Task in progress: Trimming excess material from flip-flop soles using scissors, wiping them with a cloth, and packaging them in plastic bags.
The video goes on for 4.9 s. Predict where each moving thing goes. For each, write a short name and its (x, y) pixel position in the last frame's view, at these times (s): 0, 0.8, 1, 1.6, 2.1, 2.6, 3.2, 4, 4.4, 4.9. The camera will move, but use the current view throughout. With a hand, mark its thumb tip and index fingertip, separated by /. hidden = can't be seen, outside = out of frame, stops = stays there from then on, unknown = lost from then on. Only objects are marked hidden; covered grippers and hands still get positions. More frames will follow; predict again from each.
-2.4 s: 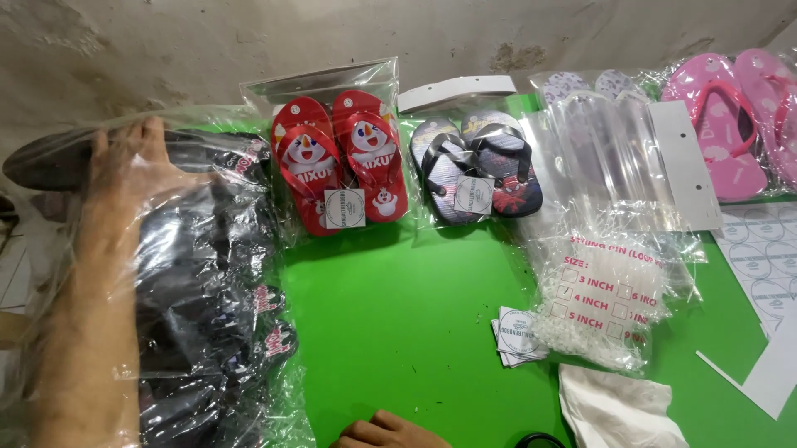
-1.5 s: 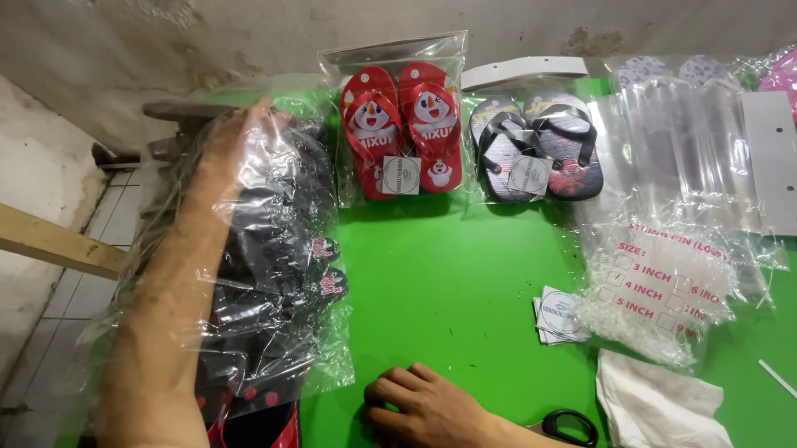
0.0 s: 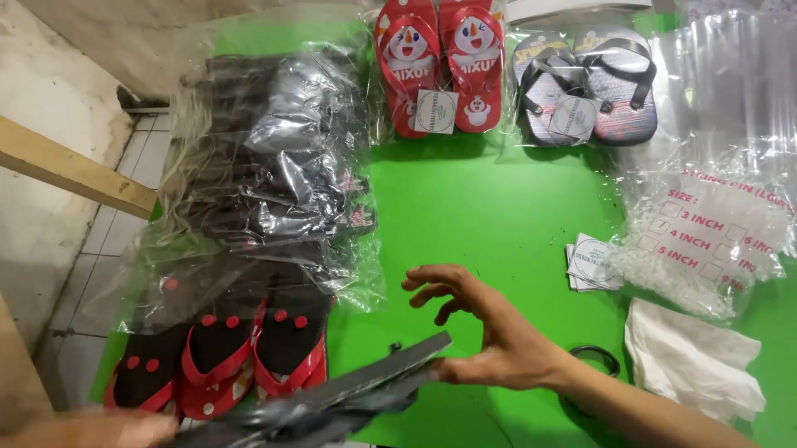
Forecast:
black cartoon-print flip-flop: hidden (455, 171) (448, 179) (407, 154) (374, 169) (427, 158) (445, 158) (512, 184) (515, 184) (492, 183)
black cartoon-print flip-flop: hidden (530, 247) (533, 239) (529, 218) (473, 242) (488, 246) stops
black-handled scissors: (570, 371) (570, 371) (570, 371) (570, 371) (570, 371) (570, 371) (566, 369) (628, 223) (616, 249) (626, 270)
right hand: (431, 365)/(415, 287) (536, 273)/(531, 260) (550, 262)/(543, 248) (576, 265)/(595, 252) (513, 307)/(512, 250) (565, 325)/(573, 284) (587, 398)/(566, 347) (598, 252)/(604, 212) (571, 285)/(578, 236) (593, 298)/(584, 260)

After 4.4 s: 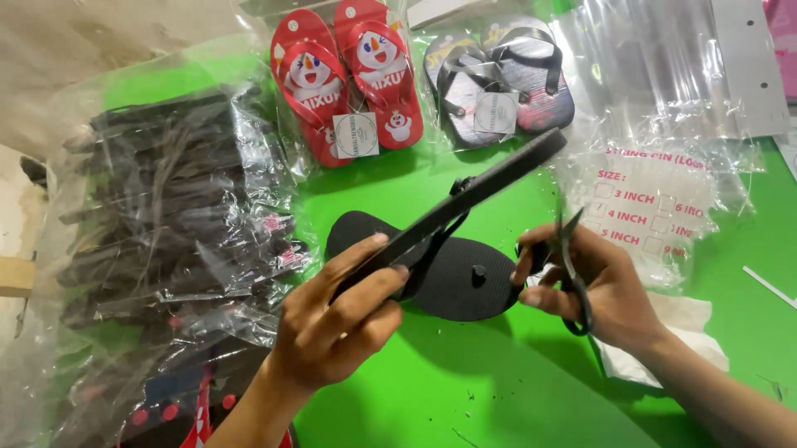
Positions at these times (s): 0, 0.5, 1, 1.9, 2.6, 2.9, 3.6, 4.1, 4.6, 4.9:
black cartoon-print flip-flop: (442, 218) (414, 226) (449, 228) (422, 274) (402, 272) (394, 269) (387, 260) (376, 258) (377, 253) (382, 255)
black-handled scissors: (563, 255) (574, 280) (616, 217) (539, 284) (485, 232) (514, 222) (474, 320) (459, 316) (492, 302) (486, 292)
left hand: (388, 288)/(386, 309) (401, 294)/(397, 308) (438, 306)/(431, 301) (432, 322)/(392, 245) (417, 299)/(377, 265) (409, 292)/(378, 252) (404, 282)/(370, 252) (395, 282)/(361, 256) (396, 276)/(360, 246) (402, 276)/(361, 242)
right hand: (527, 301)/(524, 247) (549, 318)/(533, 274) (548, 244)/(559, 208) (481, 312)/(496, 265) (439, 269)/(448, 217) (471, 268)/(472, 211) (483, 355)/(473, 354) (455, 362)/(453, 333) (482, 356)/(479, 312) (466, 318)/(505, 287)

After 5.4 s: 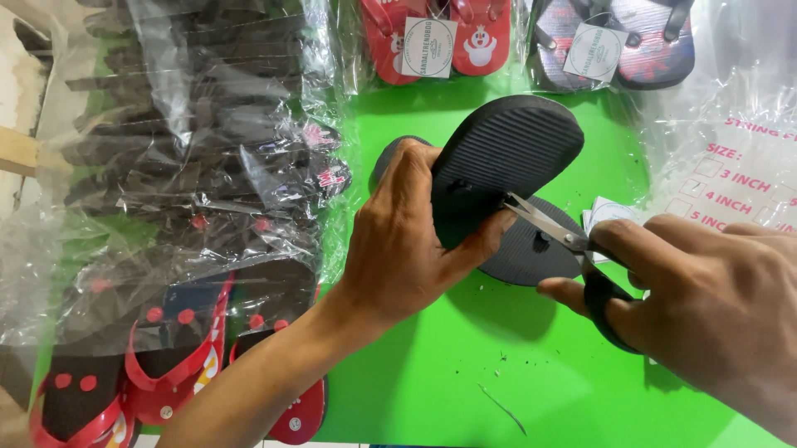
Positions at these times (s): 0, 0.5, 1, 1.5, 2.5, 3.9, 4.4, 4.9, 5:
black cartoon-print flip-flop: (477, 193) (480, 187) (475, 186) (474, 186) (465, 187) (468, 210) (472, 213) stops
black-handled scissors: (583, 253) (578, 239) (575, 237) (587, 246) (564, 229) (573, 221) (586, 224) (587, 254) (587, 253)
left hand: (506, 218)/(449, 175) (510, 210)/(449, 175) (505, 208)/(446, 172) (503, 214)/(445, 171) (491, 211)/(442, 151) (496, 221)/(466, 146) (496, 228)/(469, 153) stops
right hand: (548, 288)/(601, 260) (555, 246)/(623, 221) (550, 259)/(595, 239) (574, 290)/(579, 290) (535, 268)/(573, 232) (604, 200)/(599, 201) (561, 267)/(591, 244) (570, 299)/(593, 252) (571, 294)/(594, 250)

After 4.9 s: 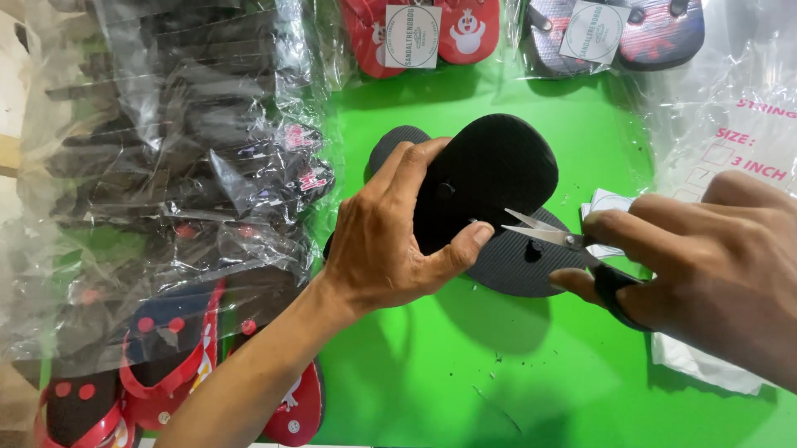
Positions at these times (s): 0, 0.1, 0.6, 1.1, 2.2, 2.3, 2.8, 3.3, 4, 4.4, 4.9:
black cartoon-print flip-flop: (456, 203) (457, 205) (452, 205) (454, 202) (468, 225) (467, 226) (470, 235) (473, 241) (471, 238) (452, 219) (453, 219)
black-handled scissors: (583, 246) (582, 246) (581, 245) (609, 244) (583, 291) (585, 292) (587, 299) (585, 298) (582, 306) (591, 289) (556, 261)
left hand: (482, 228)/(451, 149) (480, 226)/(453, 148) (471, 219)/(455, 139) (447, 205)/(452, 133) (491, 247)/(460, 146) (488, 247)/(461, 146) (507, 268)/(467, 155) (500, 261)/(478, 165) (501, 266)/(481, 160) (476, 248)/(457, 143) (452, 194)/(417, 100)
right hand: (565, 295)/(589, 244) (566, 290)/(590, 242) (559, 289)/(580, 236) (557, 292)/(574, 220) (604, 343)/(563, 329) (607, 341)/(564, 329) (604, 348)/(570, 341) (588, 341)/(576, 337) (574, 361)/(579, 345) (560, 348)/(555, 278) (529, 288)/(566, 246)

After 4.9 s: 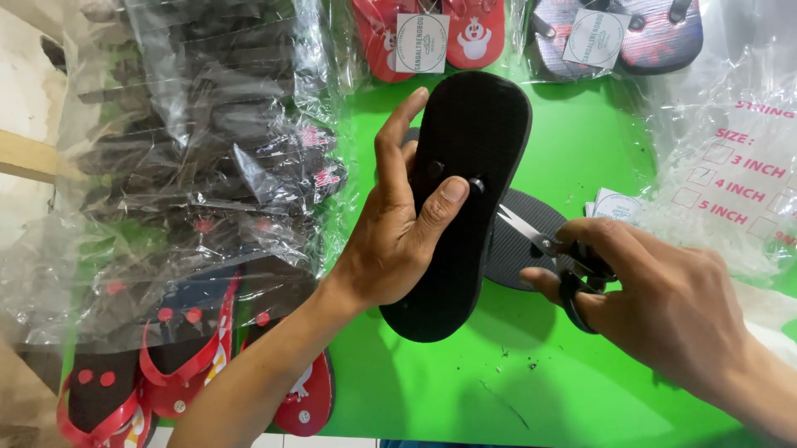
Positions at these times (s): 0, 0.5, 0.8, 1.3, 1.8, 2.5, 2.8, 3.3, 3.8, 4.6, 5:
black cartoon-print flip-flop: (458, 209) (479, 211) (501, 244) (507, 240) (499, 220) (501, 222) (503, 225) (503, 228) (502, 233) (502, 237) (501, 230)
black-handled scissors: (558, 255) (558, 209) (575, 236) (606, 211) (575, 263) (574, 259) (580, 256) (594, 253) (590, 249) (589, 247) (600, 214)
left hand: (457, 185)/(425, 99) (479, 200)/(406, 94) (485, 223)/(443, 135) (470, 220)/(439, 151) (467, 212)/(425, 150) (470, 216)/(430, 158) (473, 221)/(436, 160) (471, 225)/(439, 161) (478, 228)/(446, 165) (478, 231)/(447, 165) (457, 188)/(434, 131)
right hand: (532, 281)/(567, 240) (516, 245)/(513, 194) (535, 267)/(520, 212) (558, 273)/(585, 185) (542, 309)/(580, 250) (540, 315)/(571, 250) (548, 311)/(576, 246) (573, 323)/(581, 247) (578, 314)/(581, 244) (579, 306)/(585, 244) (565, 270)/(584, 195)

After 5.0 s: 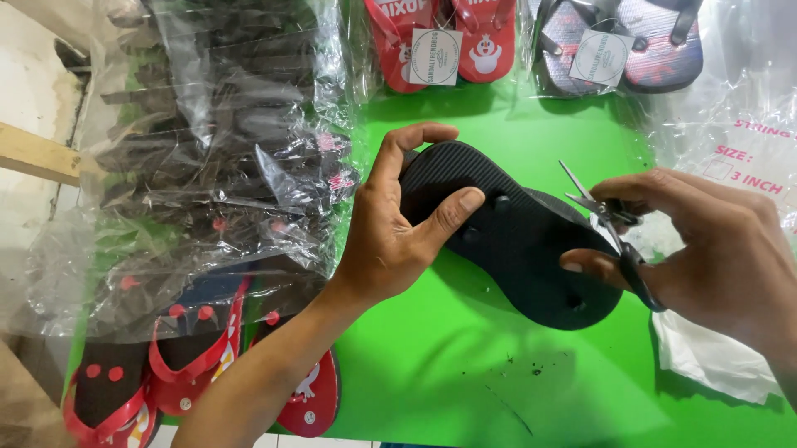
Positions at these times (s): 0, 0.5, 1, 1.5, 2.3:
black cartoon-print flip-flop: (513, 236) (515, 222) (502, 270) (498, 274) (496, 291)
black-handled scissors: (608, 224) (581, 255) (632, 310) (632, 313) (604, 321)
left hand: (474, 194)/(453, 140) (502, 228)/(505, 210) (520, 274)/(495, 260) (514, 283)/(491, 272) (516, 295)/(496, 291)
right hand: (573, 278)/(592, 205) (543, 290)/(546, 256) (629, 370)/(599, 332) (611, 360)/(611, 336) (580, 380)/(590, 313)

